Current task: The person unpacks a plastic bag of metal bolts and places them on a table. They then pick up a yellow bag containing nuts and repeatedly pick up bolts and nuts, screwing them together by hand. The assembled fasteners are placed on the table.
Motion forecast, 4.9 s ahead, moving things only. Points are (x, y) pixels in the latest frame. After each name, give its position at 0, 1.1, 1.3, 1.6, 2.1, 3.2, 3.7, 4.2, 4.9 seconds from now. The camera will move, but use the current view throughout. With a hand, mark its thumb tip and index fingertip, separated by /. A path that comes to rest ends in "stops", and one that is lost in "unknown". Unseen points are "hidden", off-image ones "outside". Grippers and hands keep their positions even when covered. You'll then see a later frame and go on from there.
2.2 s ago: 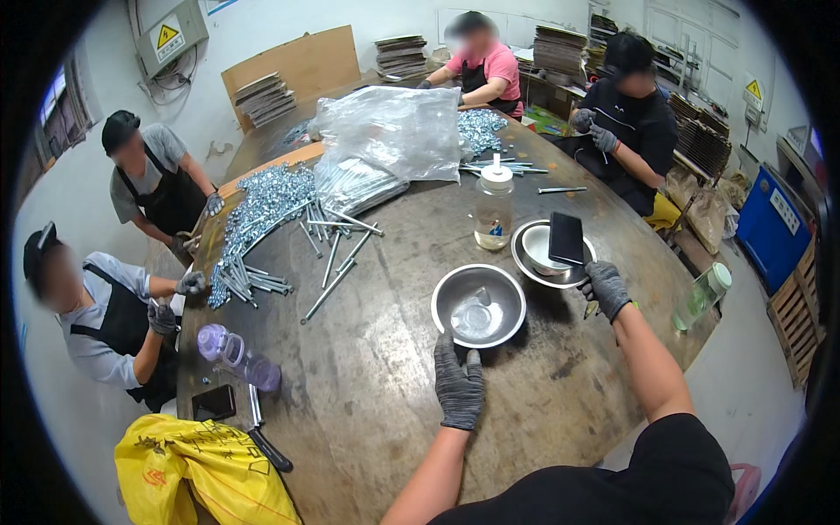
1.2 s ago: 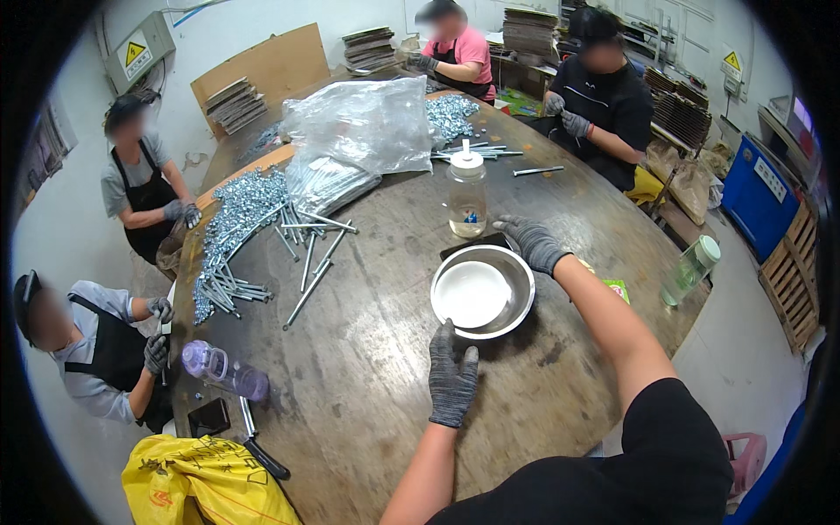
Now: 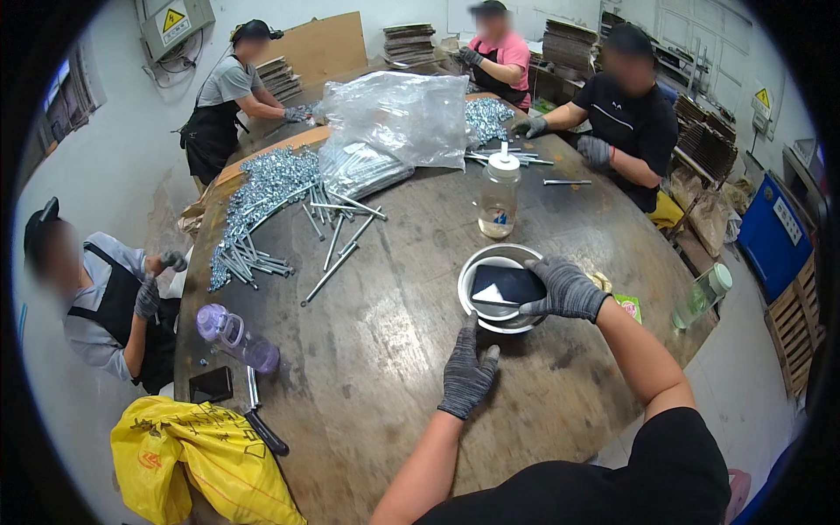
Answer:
steel bowl: (503, 323) (576, 261) (574, 263) hidden hidden hidden hidden hidden hidden
steel bowl: (504, 287) (585, 239) stops
small white bowl: (497, 290) (579, 233) stops
black smartphone: (508, 285) (586, 236) stops
bunch of long metal bolts: (340, 222) (340, 222) (340, 222) (340, 222) (340, 222) (335, 227) (322, 230) (317, 236) (317, 236)
left hand: (492, 346)/(471, 313) (493, 350)/(477, 317) (489, 350)/(473, 319) (480, 347)/(467, 321) (459, 344)/(452, 327) (365, 231)/(358, 228) (314, 264)/(313, 267) (414, 275)/(401, 259) (417, 273)/(411, 263)
right hand: (523, 311)/(530, 263) (611, 241)/(610, 249) (624, 229)/(630, 224) (482, 322)/(478, 314) (466, 334)/(461, 327) (451, 359)/(446, 348) (449, 355)/(445, 345) (456, 350)/(448, 343) (457, 347)/(450, 341)

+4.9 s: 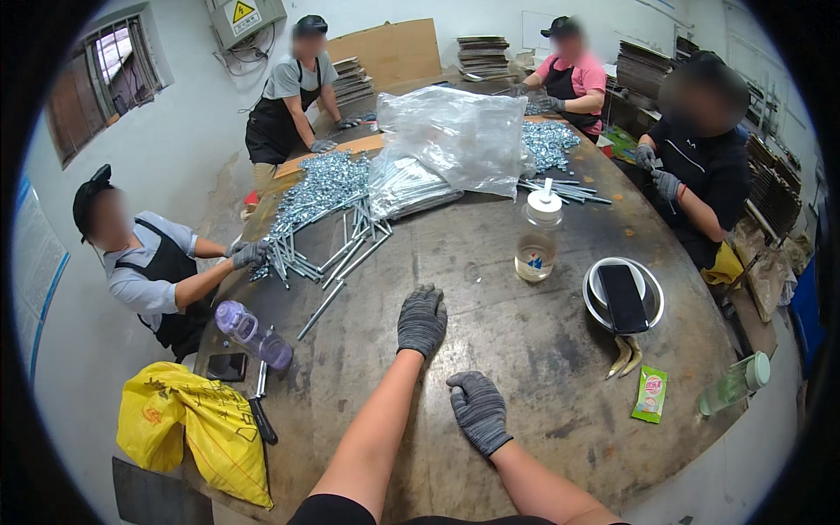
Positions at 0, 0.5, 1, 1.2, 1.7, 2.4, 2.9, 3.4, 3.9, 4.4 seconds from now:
left hand: (441, 304)/(438, 292) (436, 314)/(434, 303) (435, 315)/(433, 304) (435, 314)/(434, 304) (434, 313)/(432, 302) (470, 329)/(464, 304) (473, 356)/(468, 330) (470, 377)/(464, 351) (471, 401)/(464, 371) (479, 419)/(468, 384)
right hand: (459, 390)/(454, 381) (455, 390)/(450, 381) (452, 389)/(448, 381) (453, 390)/(448, 382) (449, 390)/(444, 380) (454, 388)/(451, 382) (486, 374)/(480, 370) (483, 373)/(478, 367) (477, 377)/(473, 370) (472, 380)/(468, 374)

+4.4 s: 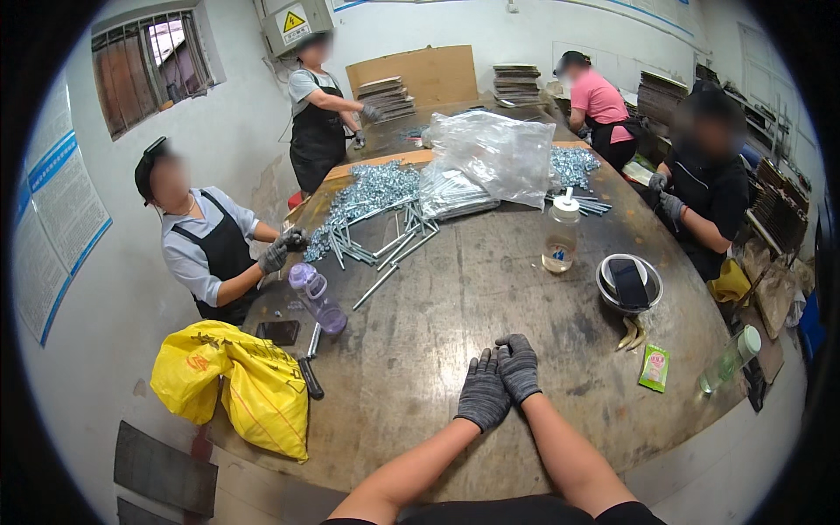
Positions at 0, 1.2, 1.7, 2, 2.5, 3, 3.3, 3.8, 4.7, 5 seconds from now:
left hand: (508, 385)/(500, 354) (505, 381)/(498, 352) (507, 382)/(498, 350) (506, 382)/(498, 351) (507, 382)/(498, 352) (538, 384)/(530, 358) (545, 386)/(540, 359) (541, 381)/(539, 363) unknown
right hand: (504, 349)/(501, 344) (501, 348)/(498, 344) (501, 349)/(498, 345) (499, 350)/(497, 344) (500, 349)/(497, 344) (477, 267)/(490, 238) (461, 239)/(470, 214) (472, 306)/(475, 295) (430, 222)/(426, 214) (429, 220)/(427, 217)

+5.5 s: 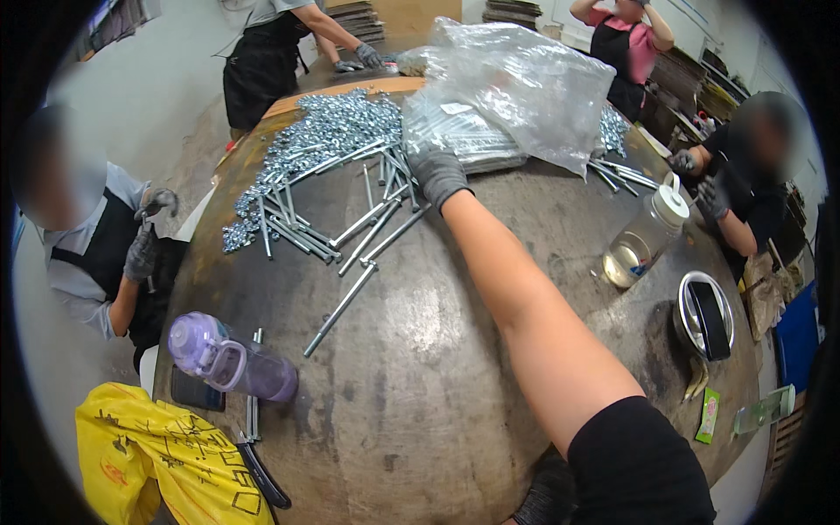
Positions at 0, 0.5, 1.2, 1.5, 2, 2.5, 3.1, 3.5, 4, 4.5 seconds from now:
clear plastic bag of bolts: (461, 134) (460, 133) (455, 132) (456, 136) (463, 148) (465, 145) (464, 144) (462, 145) (451, 150) (433, 280)
right hand: (417, 169)/(413, 163) (425, 172)/(427, 163) (423, 180)/(426, 178) (445, 188)/(454, 185) (493, 212)/(499, 209) (474, 179)/(464, 208) (490, 187)/(485, 190) (486, 187)/(486, 196) (507, 198)/(514, 205) (557, 334)/(555, 339)

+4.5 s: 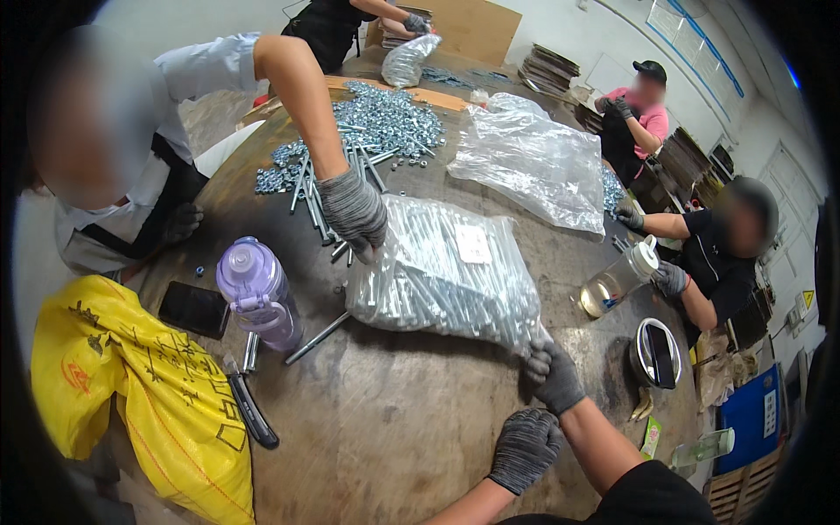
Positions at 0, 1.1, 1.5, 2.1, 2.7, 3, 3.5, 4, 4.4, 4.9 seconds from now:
clear plastic bag of bolts: (444, 273) (456, 272) (466, 281) (485, 353) (492, 383) (495, 396) (493, 389) (484, 373) (486, 374) (498, 392)
red tie strip: hidden (294, 212) (327, 228) (435, 440) (474, 463) (464, 474) (465, 483) (444, 475) (441, 476) (457, 487)
left hand: (555, 426)/(552, 423) (541, 442)/(535, 437) (535, 432)/(531, 430) (550, 439)/(560, 425) (491, 490)/(496, 480) (423, 472)/(415, 455) (446, 455)/(429, 426) (441, 472)/(434, 438) (437, 461)/(437, 439) (438, 460)/(437, 445)
right hand: (539, 338)/(536, 342) (323, 249)/(338, 249) (340, 246)/(346, 244) (461, 464)/(448, 439) (502, 480)/(490, 469) (473, 512)/(464, 500) (515, 511)/(491, 510) (463, 488)/(473, 466) (460, 493)/(462, 478) outside/(486, 521)

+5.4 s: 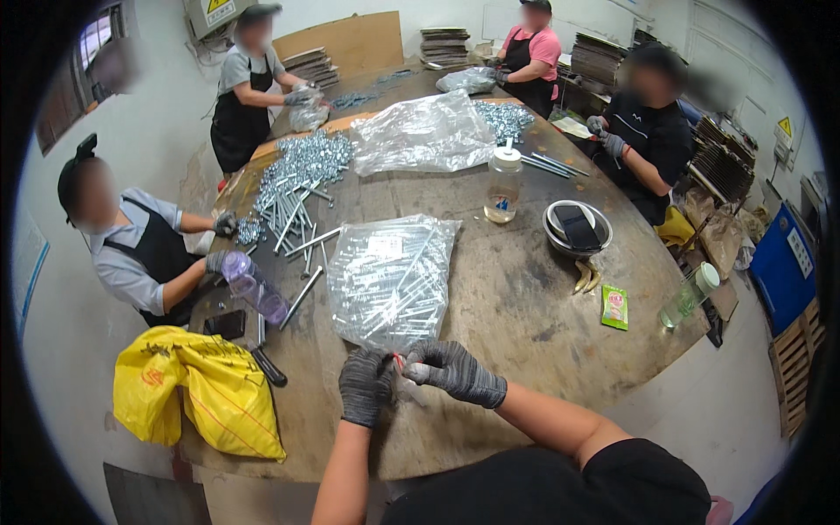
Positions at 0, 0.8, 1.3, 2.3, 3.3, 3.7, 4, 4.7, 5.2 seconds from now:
clear plastic bag of bolts: (390, 282) (393, 279) (392, 281) (394, 302) (392, 294) (389, 291) (397, 296) stops
red tie strip: (399, 361) (377, 359) (374, 359) hidden hidden hidden hidden hidden hidden
left hand: (391, 365)/(386, 355) (373, 363)/(367, 359) (366, 361)/(362, 358) (351, 393)/(351, 396) (373, 385)/(366, 384) (371, 400)/(362, 394) (394, 407)/(371, 391) (379, 395)/(379, 387) (398, 403)/(391, 388)
right hand: (409, 369)/(405, 370) (382, 362)/(388, 354) (392, 363)/(391, 357) (715, 428)/(719, 422) (404, 406)/(412, 369) (407, 387)/(405, 376) (414, 382)/(409, 372) (418, 377)/(413, 347) (420, 381)/(414, 362)

